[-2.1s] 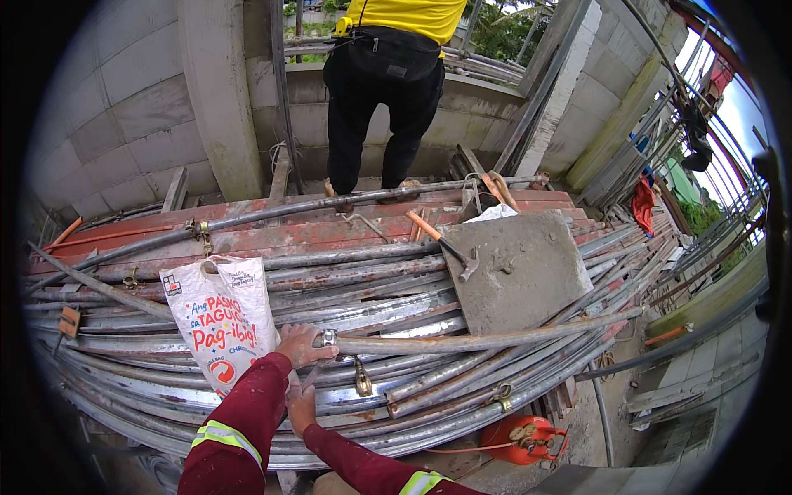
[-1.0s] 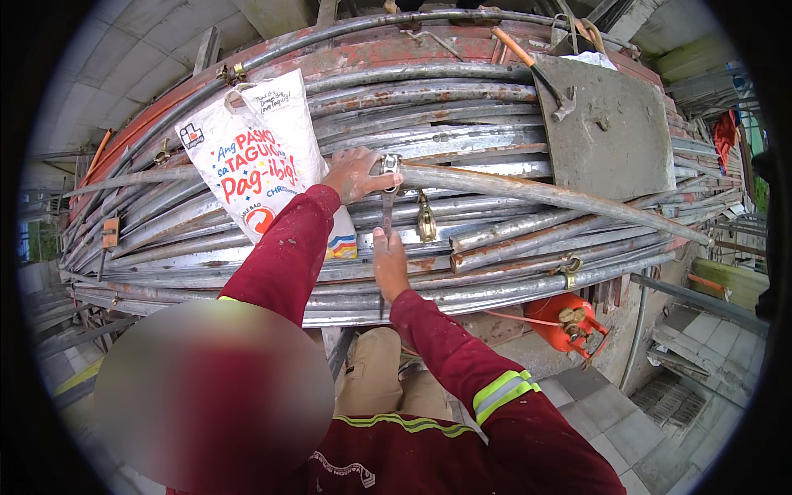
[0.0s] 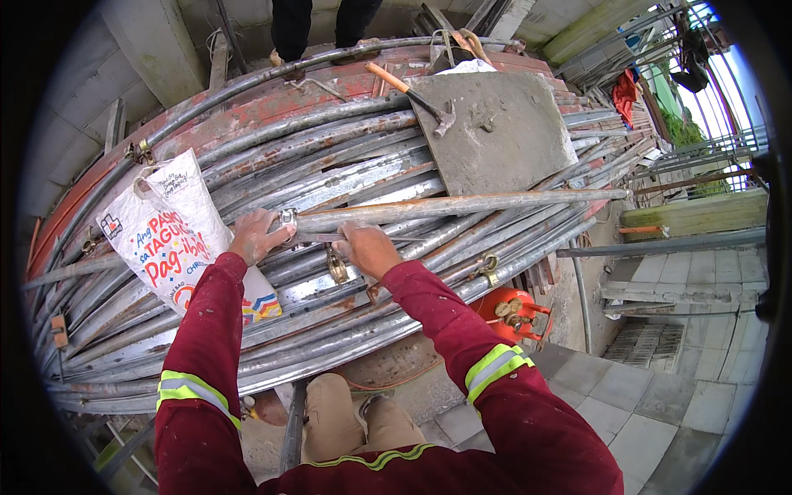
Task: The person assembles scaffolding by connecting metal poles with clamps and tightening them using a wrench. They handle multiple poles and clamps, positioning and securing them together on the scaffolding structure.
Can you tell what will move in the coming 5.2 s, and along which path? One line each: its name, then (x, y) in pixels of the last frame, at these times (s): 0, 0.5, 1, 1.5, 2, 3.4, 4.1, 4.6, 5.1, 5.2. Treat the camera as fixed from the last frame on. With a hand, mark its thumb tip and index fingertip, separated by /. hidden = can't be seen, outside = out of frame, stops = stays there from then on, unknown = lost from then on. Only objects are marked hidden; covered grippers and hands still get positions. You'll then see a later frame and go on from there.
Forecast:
steel ratchet wrench: (324, 236) (315, 262) (285, 286) (279, 258) (314, 256) (426, 411) hidden hidden hidden hidden
brass-coloured scaffold clamp: (287, 220) (289, 224) (290, 220) (301, 214) (288, 221) (272, 212) (281, 209) (273, 203) (285, 206) (287, 205)
long galvanized pole: (314, 220) (315, 223) (316, 220) (326, 220) (310, 225) (324, 198) (328, 198) (317, 191) (326, 202) (327, 199)
left hand: (291, 232)/(275, 219) (294, 242)/(277, 219) (297, 235)/(278, 216) (293, 231)/(277, 214) (276, 219)/(277, 216) (273, 204)/(255, 211) (273, 209)/(264, 210) (268, 204)/(262, 204) (280, 209)/(276, 207) (282, 208)/(278, 208)
right hand: (331, 249)/(341, 242) (323, 275)/(327, 269) (279, 294)/(283, 291) (262, 276)/(264, 274) (311, 267)/(324, 265) (424, 420)/(426, 414) (444, 411)/(445, 407) (431, 405)/(433, 400) (439, 405)/(434, 394) (438, 401)/(434, 389)

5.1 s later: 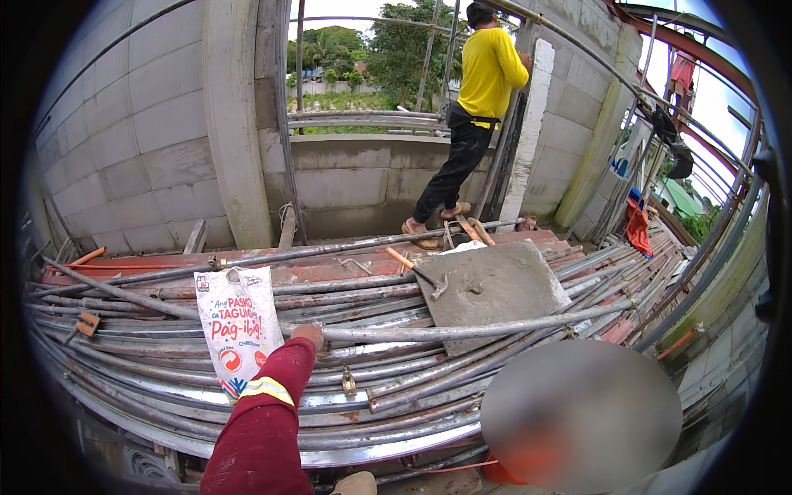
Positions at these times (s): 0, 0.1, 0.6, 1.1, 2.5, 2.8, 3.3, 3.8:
brass-coloured scaffold clamp: (322, 337) (323, 336) (327, 345) (325, 334) (328, 362) (320, 425) outside hidden
long galvanized pole: (350, 335) (351, 333) (357, 340) (349, 333) (308, 336) stops
left hand: (318, 336)/(315, 336) (319, 336)/(316, 337) (323, 339)/(318, 336) (316, 334)/(311, 345) (319, 363)/(315, 370) (310, 430)/(309, 440) outside unknown

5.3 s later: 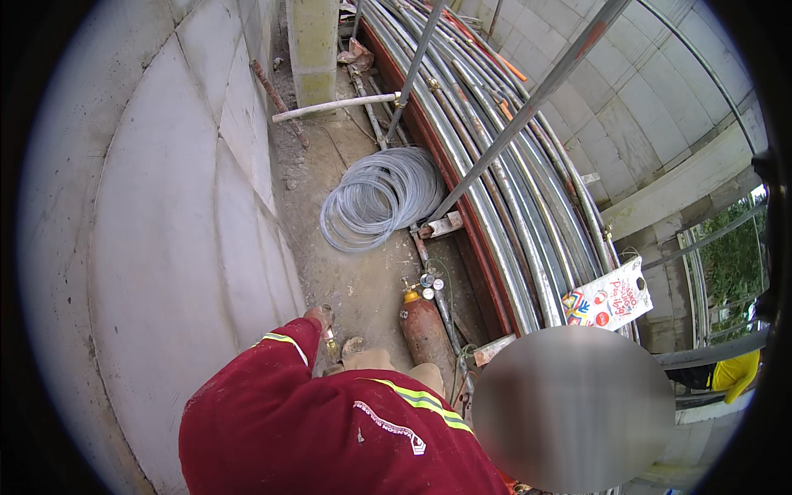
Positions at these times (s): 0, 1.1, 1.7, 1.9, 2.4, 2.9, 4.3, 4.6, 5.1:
steel ratchet wrench: hidden (445, 264) (427, 221) (432, 222) (415, 187) (417, 151) hidden hidden hidden
brass-coloured scaffold clamp: (329, 337) (294, 262) (293, 190) (297, 179) (315, 142) (361, 88) (347, 99) (340, 97) (322, 98)
left hand: (334, 320)/(330, 319) (286, 256)/(283, 258) (292, 189)/(289, 196) (292, 180)/(289, 186) (310, 136)/(305, 142) (352, 85)/(349, 90) (344, 96)/(339, 101) (336, 87)/(333, 91) (308, 93)/(307, 98)
right hand: (451, 417)/(452, 424) (444, 276)/(446, 280) (426, 230)/(430, 236) (431, 230)/(437, 236) (410, 189)/(415, 198) (417, 155)/(420, 161) (362, 117)/(365, 121) (339, 106)/(335, 111) (323, 102)/(321, 108)

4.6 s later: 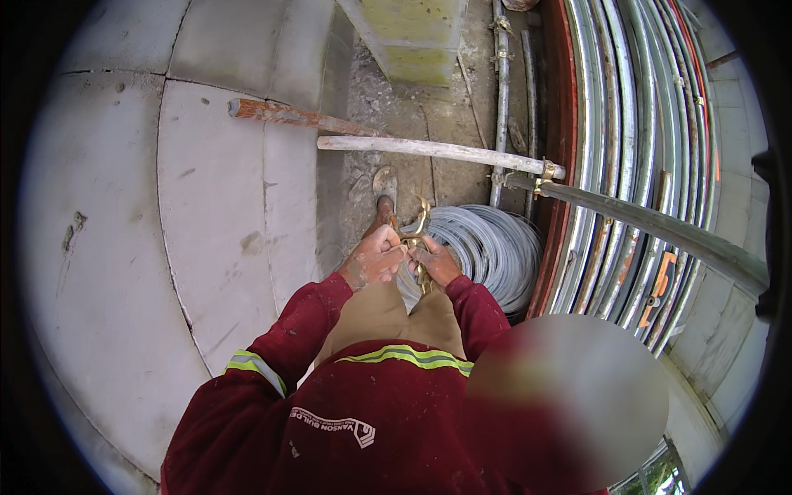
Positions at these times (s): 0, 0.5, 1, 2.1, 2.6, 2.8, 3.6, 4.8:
brass-coloured scaffold clamp: (415, 241) (387, 200) (377, 128) (376, 128) (371, 135) (370, 138) (358, 147) (365, 146)
left hand: (404, 248)/(396, 250) (356, 197)/(356, 201) (335, 141)/(341, 147) (339, 174)/(340, 176) (359, 161)/(362, 153) (362, 169)/(368, 162) (352, 163)/(358, 164) (345, 155)/(356, 157)
right hand: (412, 248)/(405, 244) (388, 207)/(387, 208) (375, 126)/(385, 124) (377, 126)/(380, 132) (369, 139)/(375, 145) (369, 143)/(373, 145) (347, 148)/(358, 135) (365, 130)/(378, 121)

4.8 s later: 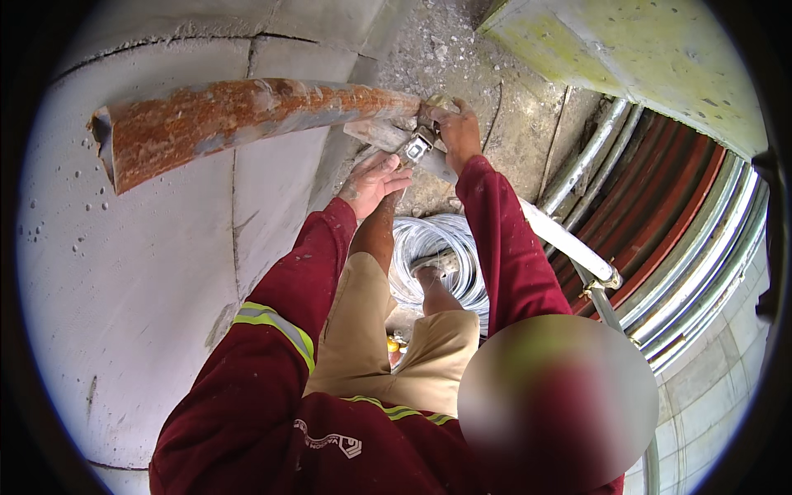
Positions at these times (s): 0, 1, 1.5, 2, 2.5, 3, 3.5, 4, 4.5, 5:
brass-coloured scaffold clamp: (422, 140) (415, 144) (416, 139) (410, 146) (409, 148) (409, 148) (407, 149) (407, 148) (403, 150) (396, 135)
left hand: (390, 154)/(401, 152) (394, 164)/(405, 142) (396, 162)/(401, 156) (393, 174)/(399, 164) (397, 174)/(403, 166) (398, 175)/(402, 167) (395, 170)/(401, 165) (390, 148)/(406, 174) (383, 154)/(399, 168) (375, 133)/(367, 146)
right hand: (431, 112)/(452, 98) (434, 113)/(445, 99) (435, 114)/(441, 103) (405, 162)/(417, 125) (406, 160)/(419, 127) (406, 161)/(417, 127) (404, 161)/(415, 127) (404, 162)/(415, 128) (405, 164)/(414, 129) (407, 178)/(417, 154)

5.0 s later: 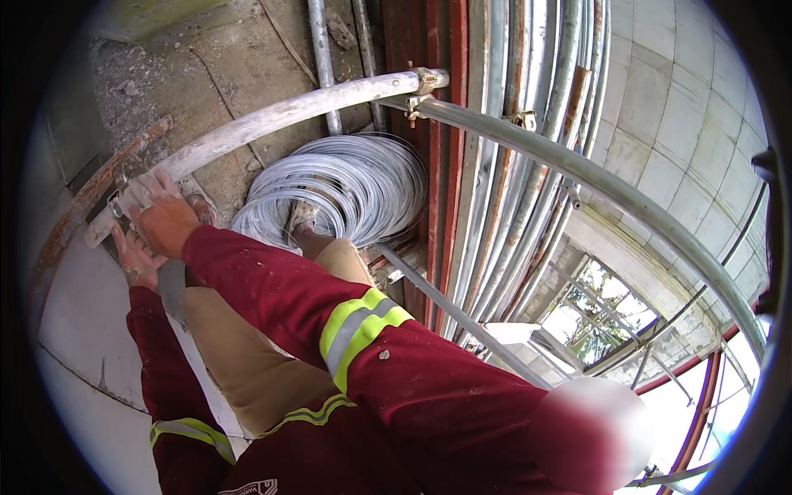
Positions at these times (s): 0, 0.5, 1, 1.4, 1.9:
steel ratchet wrench: hidden (467, 189) (480, 187) (480, 186) (502, 195)
brass-coloured scaffold clamp: (120, 205) (105, 218) (113, 208) stops
right hand: (141, 228)/(131, 205) (472, 191)/(470, 185) (477, 178)/(470, 177) (489, 184)/(482, 178) (518, 194)/(505, 179)

